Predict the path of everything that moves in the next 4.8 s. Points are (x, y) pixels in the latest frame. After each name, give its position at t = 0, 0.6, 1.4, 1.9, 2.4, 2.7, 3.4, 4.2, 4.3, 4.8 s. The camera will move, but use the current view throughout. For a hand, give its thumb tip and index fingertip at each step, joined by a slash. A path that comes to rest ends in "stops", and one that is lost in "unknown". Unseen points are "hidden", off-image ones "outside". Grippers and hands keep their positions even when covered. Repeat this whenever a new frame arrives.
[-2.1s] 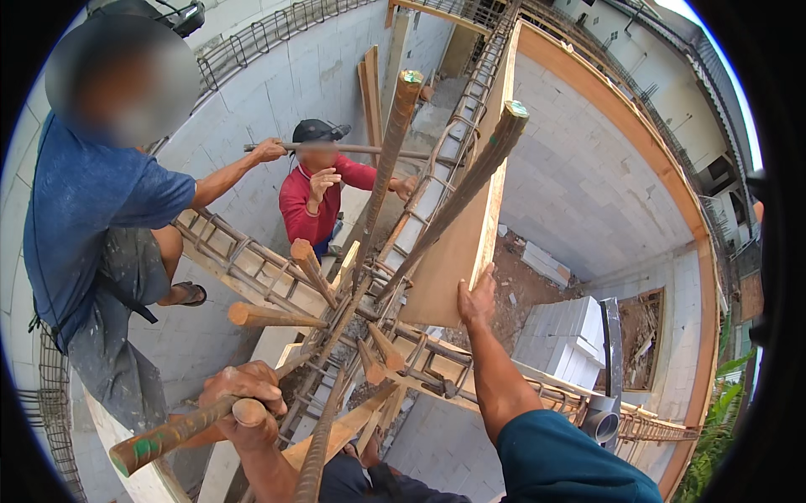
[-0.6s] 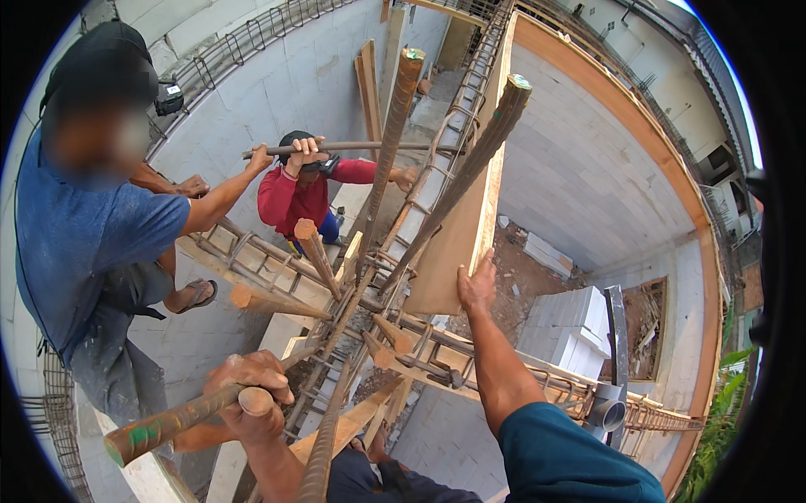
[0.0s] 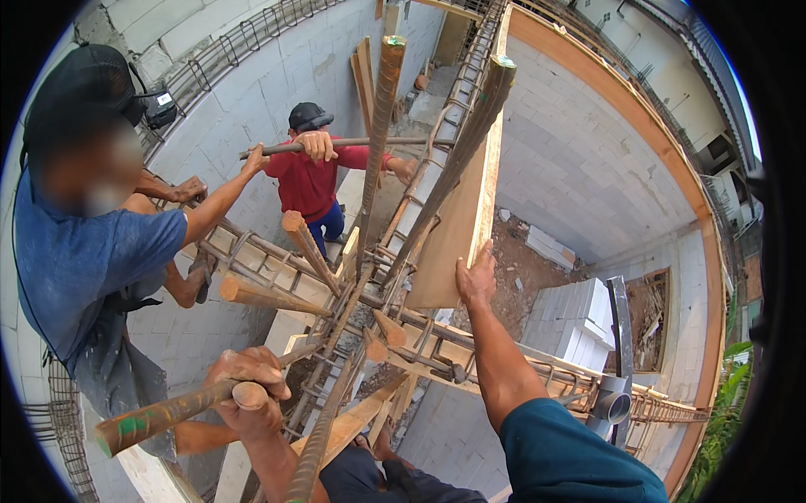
left hand: (247, 409)/(270, 373) (252, 411)/(277, 373) (252, 407)/(277, 372) (257, 417)/(275, 379) (256, 417)/(271, 378) (248, 384)/(268, 347) (238, 401)/(262, 360) stops

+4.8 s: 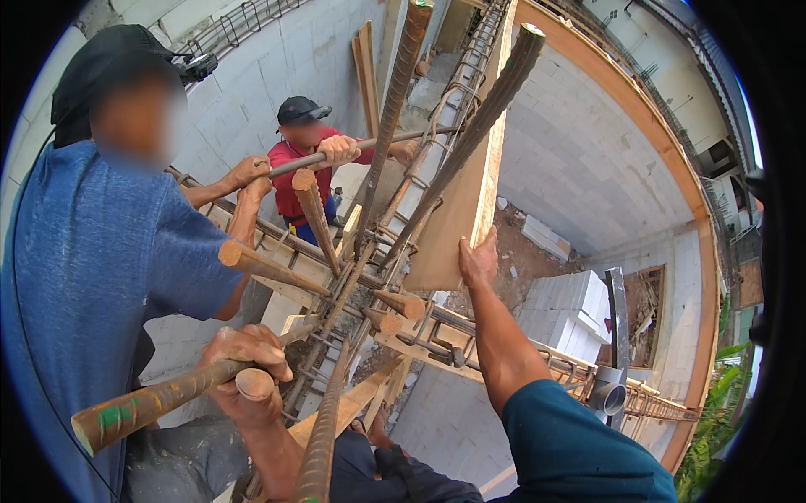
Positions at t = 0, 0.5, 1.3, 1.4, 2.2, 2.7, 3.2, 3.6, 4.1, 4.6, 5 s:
left hand: (254, 401)/(271, 351) (251, 405)/(269, 354) (250, 405)/(267, 353) (250, 405)/(269, 355) (260, 409)/(269, 358) (257, 404)/(264, 364) (255, 402)/(266, 362) (247, 398)/(256, 363) (244, 397)/(258, 364) (235, 393)/(253, 362) (224, 388)/(244, 362)

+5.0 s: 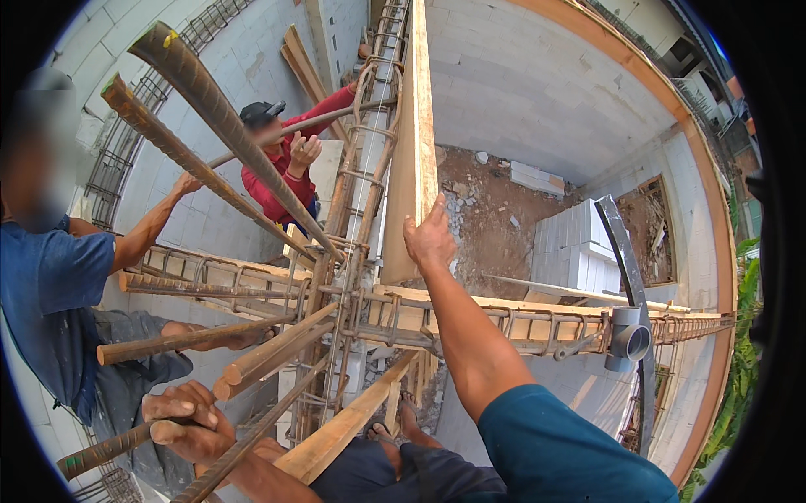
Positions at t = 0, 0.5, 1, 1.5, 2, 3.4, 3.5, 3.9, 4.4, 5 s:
left hand: (159, 432)/(182, 407) (155, 432)/(173, 408) (154, 431)/(175, 408) (157, 433)/(178, 409) (158, 431)/(181, 406) (172, 440)/(199, 402) stops

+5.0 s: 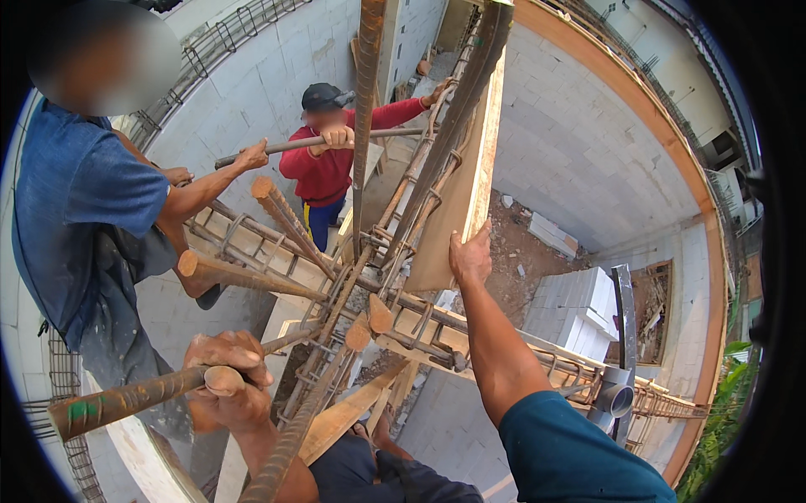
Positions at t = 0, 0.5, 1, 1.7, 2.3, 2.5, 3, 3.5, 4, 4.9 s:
left hand: (215, 395)/(245, 354) (213, 393)/(238, 357) (212, 393)/(236, 356) (201, 384)/(224, 356) (203, 381)/(222, 356) (206, 383)/(223, 357) (207, 385)/(222, 359) (211, 390)/(232, 358) (219, 390)/(240, 358) (219, 393)/(240, 361)

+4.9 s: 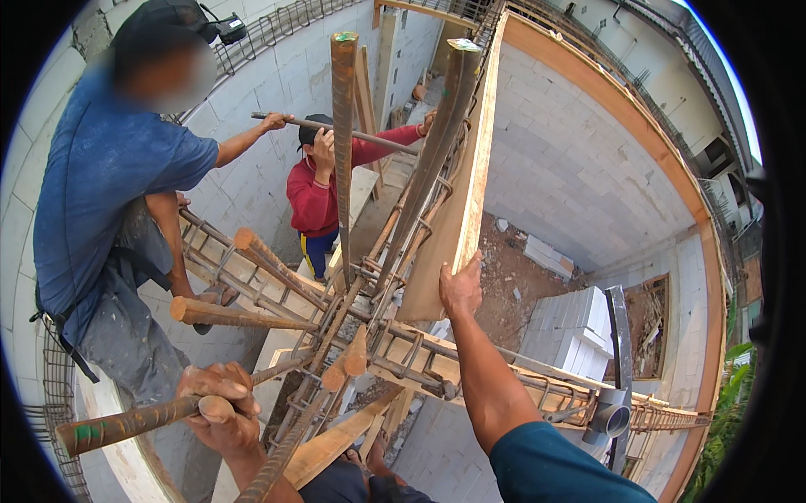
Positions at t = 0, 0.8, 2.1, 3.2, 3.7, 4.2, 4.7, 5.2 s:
left hand: (211, 417)/(232, 387) (210, 414)/(232, 385) (209, 408)/(236, 375) (210, 336)/(243, 350) (206, 322)/(242, 336) (230, 279)/(245, 288) (253, 290)/(270, 304) (260, 295)/(277, 303)
right hand: (448, 266)/(482, 254) (448, 265)/(482, 252) (447, 263)/(480, 251) (445, 261)/(475, 247) (441, 259)/(473, 248) (473, 299)/(483, 276) (242, 479)/(222, 375) (258, 472)/(281, 442)

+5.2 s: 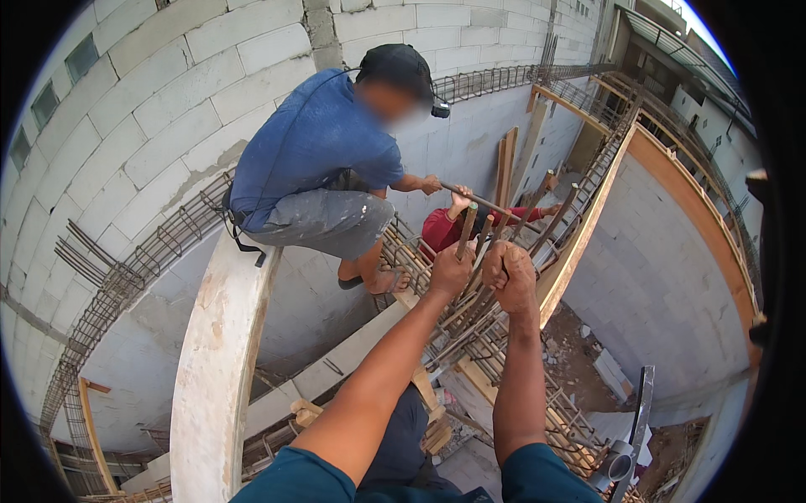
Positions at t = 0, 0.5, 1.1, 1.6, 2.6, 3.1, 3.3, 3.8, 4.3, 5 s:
left hand: (474, 244)/(470, 256) (379, 342)/(370, 345) (362, 359)/(364, 344) (421, 332)/(423, 346) (516, 246)/(506, 257) (447, 287)/(431, 266) (371, 317)/(386, 331) (356, 348)/(401, 370) (350, 346)/(397, 363) (389, 321)/(424, 340)
right hand: (517, 246)/(497, 270) (529, 242)/(523, 270) (514, 241)/(504, 262) (496, 234)/(484, 256) (563, 390)/(561, 403) (562, 387)/(559, 403) (561, 388)/(560, 403) stops

